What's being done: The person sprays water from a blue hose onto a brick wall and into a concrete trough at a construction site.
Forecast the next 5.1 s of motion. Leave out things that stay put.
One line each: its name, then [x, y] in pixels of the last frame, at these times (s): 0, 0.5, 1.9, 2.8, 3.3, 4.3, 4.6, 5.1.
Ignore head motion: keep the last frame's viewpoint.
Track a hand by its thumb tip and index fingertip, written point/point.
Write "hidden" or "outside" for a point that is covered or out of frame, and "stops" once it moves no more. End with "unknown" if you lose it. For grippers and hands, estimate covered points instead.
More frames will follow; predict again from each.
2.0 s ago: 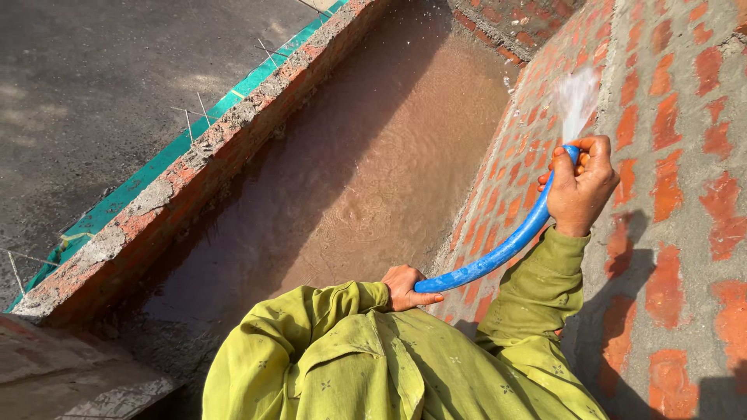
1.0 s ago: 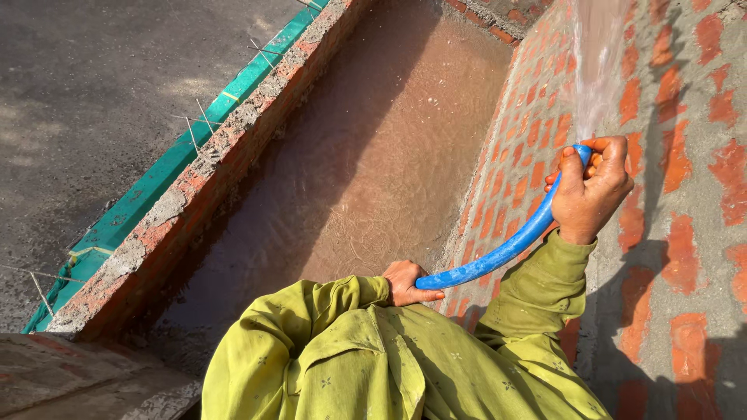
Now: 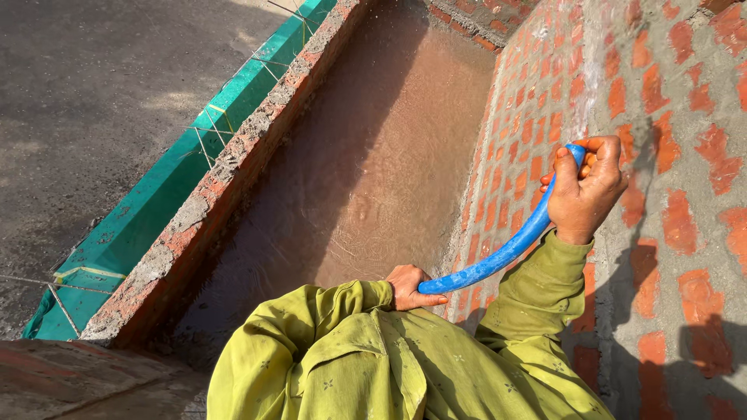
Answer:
blue hose: [523, 240] [523, 241] [469, 229] stops
left hand: [443, 305]/[421, 300] [444, 305]/[427, 300] [427, 298]/[408, 292] [432, 298]/[415, 301] [432, 298]/[419, 296] stops
right hand: [565, 146]/[579, 151] [567, 147]/[578, 153] [517, 159]/[519, 151] [515, 166]/[520, 154] stops

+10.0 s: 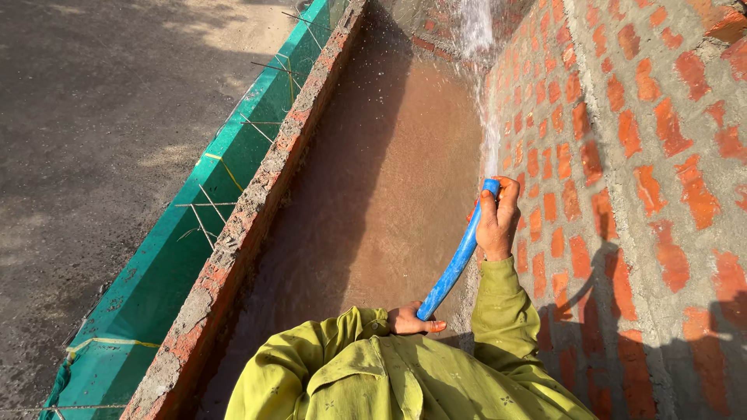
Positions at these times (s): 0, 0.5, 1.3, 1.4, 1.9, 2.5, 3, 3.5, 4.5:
blue hose: [462, 253] [464, 254] [470, 254] [471, 251] [468, 224] [473, 225] [486, 226] [493, 230] [469, 247]
left hand: [443, 328]/[429, 332] [444, 328]/[429, 331] [451, 328]/[427, 331] [452, 325]/[430, 329] [468, 288]/[447, 300] [474, 286]/[453, 301] [480, 291]/[455, 305] [485, 295]/[459, 309] [479, 303]/[454, 323]
right hand: [487, 191]/[491, 182] [487, 191]/[491, 183] [492, 189]/[496, 181] [494, 185]/[498, 178] [471, 161]/[469, 161] [467, 167]/[462, 169] [487, 168]/[482, 168] [496, 172]/[492, 171] [457, 193]/[453, 194]

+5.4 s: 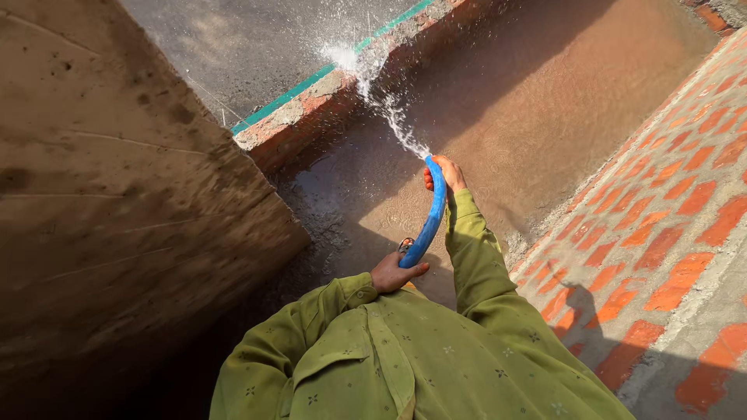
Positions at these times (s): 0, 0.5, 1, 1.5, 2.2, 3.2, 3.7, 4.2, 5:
blue hose: [437, 213] [391, 216] [392, 215] [433, 213] [417, 218] [439, 219] [488, 217] [524, 216] [512, 216]
left hand: [427, 268]/[406, 277] [399, 269]/[389, 284] [410, 269]/[406, 287] [433, 266]/[415, 282] [422, 269]/[409, 287] [437, 270]/[414, 290] [472, 265]/[444, 276] [496, 263]/[464, 268] [485, 265]/[454, 271]
right hand: [435, 153]/[428, 162] [362, 160]/[360, 177] [359, 161]/[358, 172] [423, 157]/[418, 163] [399, 169]/[395, 180] [430, 160]/[424, 171] [497, 159]/[489, 165] [545, 160]/[539, 162] [530, 161]/[524, 163]

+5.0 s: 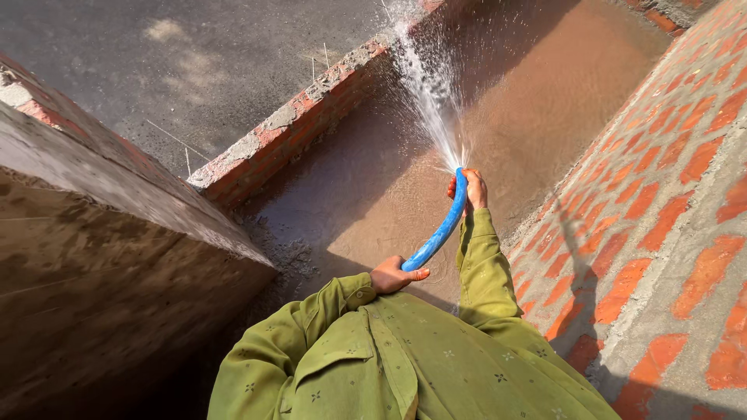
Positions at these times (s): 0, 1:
blue hose: [452, 222] [377, 226]
left hand: [428, 273]/[401, 283] [366, 279]/[355, 294]
right hand: [464, 165]/[461, 168] [378, 172]/[374, 175]

